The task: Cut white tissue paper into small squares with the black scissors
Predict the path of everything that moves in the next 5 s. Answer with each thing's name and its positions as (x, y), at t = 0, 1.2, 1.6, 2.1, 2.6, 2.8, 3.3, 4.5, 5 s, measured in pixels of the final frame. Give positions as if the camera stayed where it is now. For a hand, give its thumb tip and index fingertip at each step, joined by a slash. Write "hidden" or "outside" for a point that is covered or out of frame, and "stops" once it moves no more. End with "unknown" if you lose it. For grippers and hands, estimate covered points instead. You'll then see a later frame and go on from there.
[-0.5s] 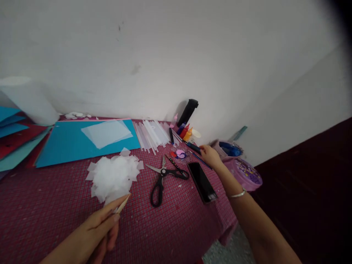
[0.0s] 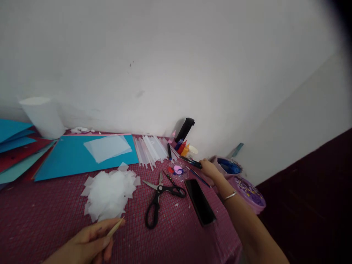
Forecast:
blue and black utility knife: (196, 164) outside outside outside outside outside (118, 262) (132, 261) (201, 168)
wooden craft stick: (114, 229) outside outside outside outside outside outside outside outside
left hand: (116, 232)/(122, 222) outside outside outside outside outside outside outside unknown
right hand: (199, 167)/(200, 163) outside outside/(105, 263) (133, 263)/(119, 256) outside outside/(119, 263) (137, 258)/(125, 256) (147, 254)/(138, 246) (201, 170)/(200, 166)

